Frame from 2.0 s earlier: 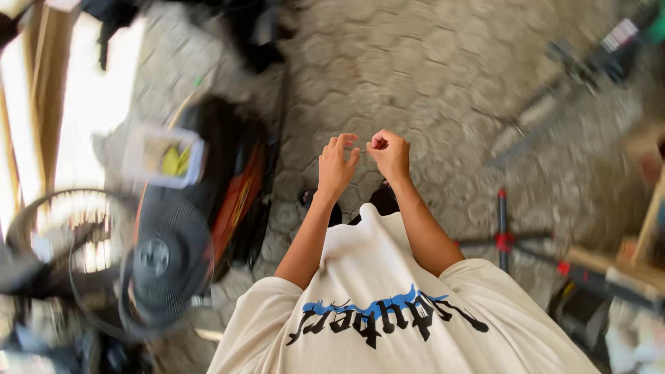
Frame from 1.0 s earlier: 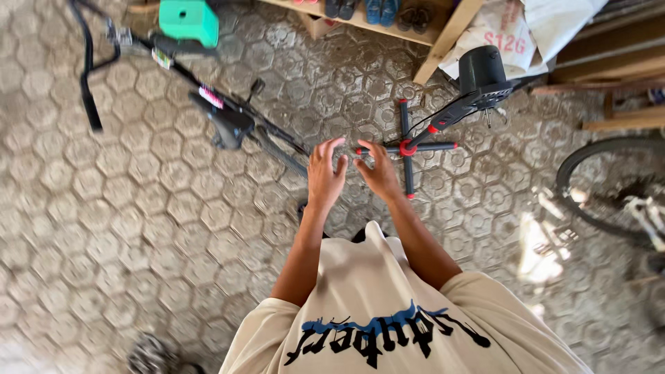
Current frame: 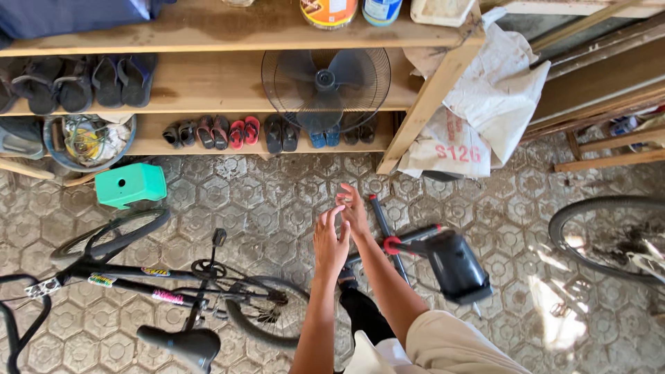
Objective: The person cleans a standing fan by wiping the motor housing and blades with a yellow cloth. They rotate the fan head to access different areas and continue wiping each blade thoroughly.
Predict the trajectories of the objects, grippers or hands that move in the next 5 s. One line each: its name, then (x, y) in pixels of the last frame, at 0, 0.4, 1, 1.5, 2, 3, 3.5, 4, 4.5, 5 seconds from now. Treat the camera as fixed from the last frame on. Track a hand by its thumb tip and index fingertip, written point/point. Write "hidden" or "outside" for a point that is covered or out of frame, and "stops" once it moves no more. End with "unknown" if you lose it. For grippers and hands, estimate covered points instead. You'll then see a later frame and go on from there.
translucent grey three-blade fan propeller: (325, 79) (325, 79) (325, 67) (337, 140) (360, 240) outside outside outside outside outside
left hand: (347, 223)/(340, 207) (339, 193)/(331, 180) (327, 191)/(320, 179) (298, 207)/(283, 195) (352, 267)/(345, 249) outside outside outside outside outside
right hand: (340, 200)/(344, 185) (330, 144)/(343, 136) (334, 115)/(334, 119) (345, 201)/(349, 204) (383, 311)/(385, 309) outside outside outside outside outside

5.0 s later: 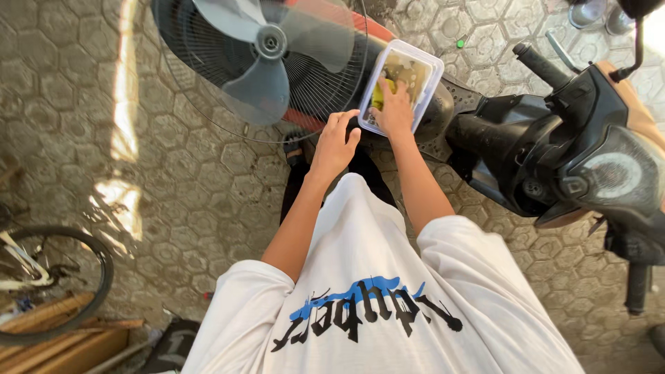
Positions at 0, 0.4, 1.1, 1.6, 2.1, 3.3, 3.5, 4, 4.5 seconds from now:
translucent grey three-blade fan propeller: (270, 43) (270, 43) (270, 43) (270, 43) (270, 43) outside outside outside (213, 81)
yellow cloth with black trim: (384, 92) (395, 97) (404, 103) hidden hidden (346, 28) (345, 15) (332, 15) (277, 63)
left hand: (359, 130)/(358, 111) (382, 103)/(366, 93) (401, 107)/(405, 106) (421, 100)/(423, 95) (404, 75)/(407, 82) (325, 5)/outside (326, 15)/outside (316, 6)/outside (239, 99)/(196, 78)
right hand: (375, 114)/(383, 83) (403, 106)/(406, 96) (412, 98)/(404, 84) (414, 103)/(413, 105) (394, 82)/(394, 92) (352, 32)/(357, 15) (356, 21)/(363, 4) (355, 11)/(361, 8) outside/(276, 14)

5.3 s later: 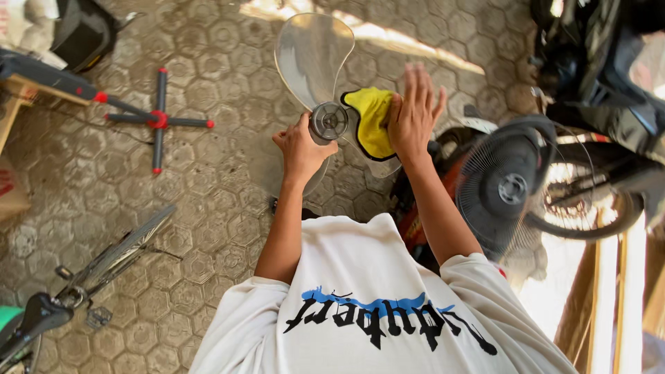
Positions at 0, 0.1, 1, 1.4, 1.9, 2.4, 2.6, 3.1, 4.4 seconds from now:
translucent grey three-blade fan propeller: (328, 121) (301, 122) (173, 114) (171, 101) (171, 103) (168, 106) (180, 110) (158, 127) (186, 127)
yellow cloth with black trim: (375, 122) (362, 124) (235, 81) (231, 59) (225, 48) (215, 34) (221, 23) outside (178, 46)
left hand: (337, 143)/(316, 113) (317, 144)/(295, 116) (221, 127)/(185, 120) (218, 116)/(181, 113) (217, 115)/(180, 115) (211, 108)/(166, 125) (195, 121)/(157, 139) (131, 95)/(130, 102) (166, 95)/(166, 98)
right hand: (390, 95)/(396, 70) (348, 106)/(356, 72) (205, 77)/(183, 51) (208, 29)/(189, 5) (206, 21)/(203, 9) (202, 0)/(212, 10) outside outside (158, 78)/(120, 43)

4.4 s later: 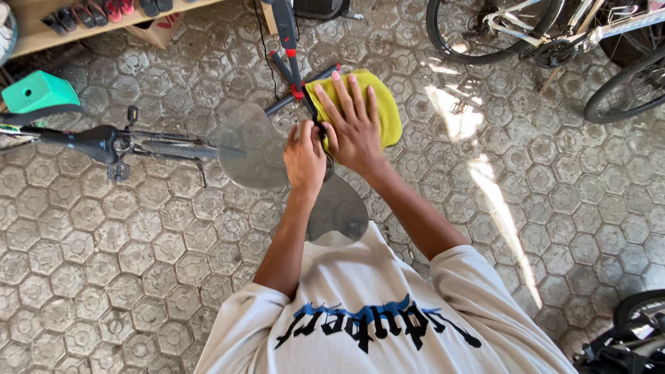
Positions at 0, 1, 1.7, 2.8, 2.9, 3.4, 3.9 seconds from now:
translucent grey three-blade fan propeller: (315, 161) (311, 171) (311, 119) (317, 64) (314, 61) (313, 57) (318, 72)
yellow cloth with black trim: (355, 110) (380, 126) (355, 82) (353, 21) (346, 18) outside (342, 11)
left hand: (317, 126)/(314, 127) (318, 144)/(317, 144) (315, 89)/(314, 86) (314, 36)/(313, 39) (311, 33)/(309, 35) (309, 29)/(307, 29) (304, 38)/(302, 37)
right hand: (325, 115)/(326, 80) (348, 135)/(356, 103) (343, 84)/(346, 51) (325, 24)/outside (322, 30)/outside (326, 14)/outside (343, 24)/(330, 6)

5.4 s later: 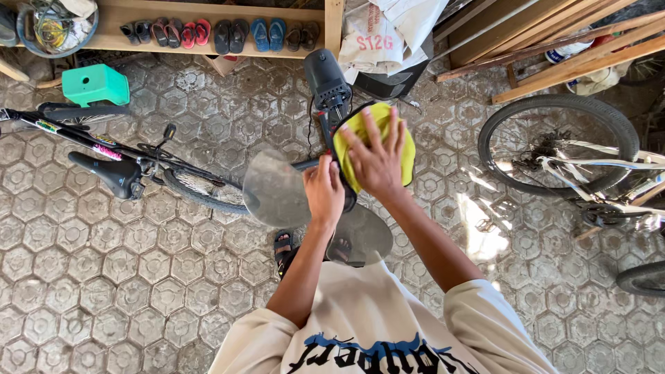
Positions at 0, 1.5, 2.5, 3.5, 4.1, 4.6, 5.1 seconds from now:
translucent grey three-blade fan propeller: (337, 194) (328, 198) (335, 193) (342, 160) (348, 169) (344, 165) (348, 169)
yellow cloth with black trim: (374, 146) (360, 143) (392, 127) (388, 173) (396, 138) (399, 140) (385, 126)
left hand: (337, 165)/(336, 163) (328, 160)/(327, 165) (334, 160)/(333, 164) (320, 124)/(313, 125) (365, 181)/(362, 152) (353, 142)/(353, 144) (345, 142)/(344, 142)
right hand: (359, 142)/(354, 121) (360, 131)/(362, 103) (411, 103)/(401, 111) (366, 167)/(388, 162) (423, 116)/(418, 126) (365, 168)/(370, 146) (382, 143)/(377, 126)

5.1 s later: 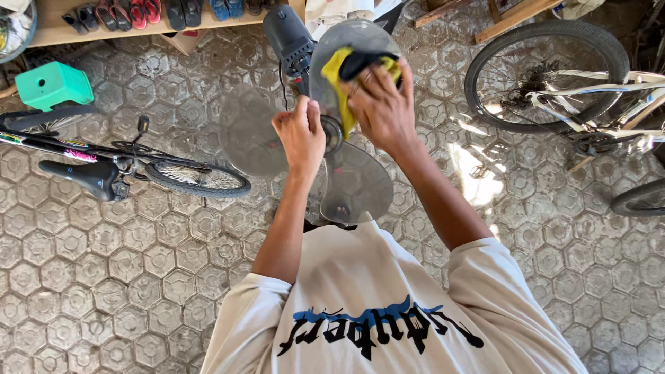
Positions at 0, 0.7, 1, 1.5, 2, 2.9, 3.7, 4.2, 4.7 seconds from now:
translucent grey three-blade fan propeller: (323, 135) (312, 145) (312, 143) (314, 161) (282, 139) (276, 141) (277, 137) (284, 144) (273, 136)
yellow cloth with black trim: (356, 81) (408, 67) (342, 87) (320, 119) (365, 84) (309, 89) (316, 86) (319, 82) (298, 93)
left hand: (316, 105)/(314, 105) (306, 116)/(306, 121) (303, 117)/(301, 114) (315, 136)/(314, 136) (279, 110)/(278, 112) (278, 112)/(278, 117) (278, 108)/(277, 110) (285, 114)/(284, 116) (267, 108)/(267, 114)
right hand: (355, 101)/(348, 82) (415, 32)/(419, 38) (331, 117)/(325, 94) (312, 122)/(306, 92) (358, 81)/(373, 73) (281, 101)/(302, 75) (308, 98)/(308, 88) (317, 85)/(326, 62) (295, 107)/(291, 89)

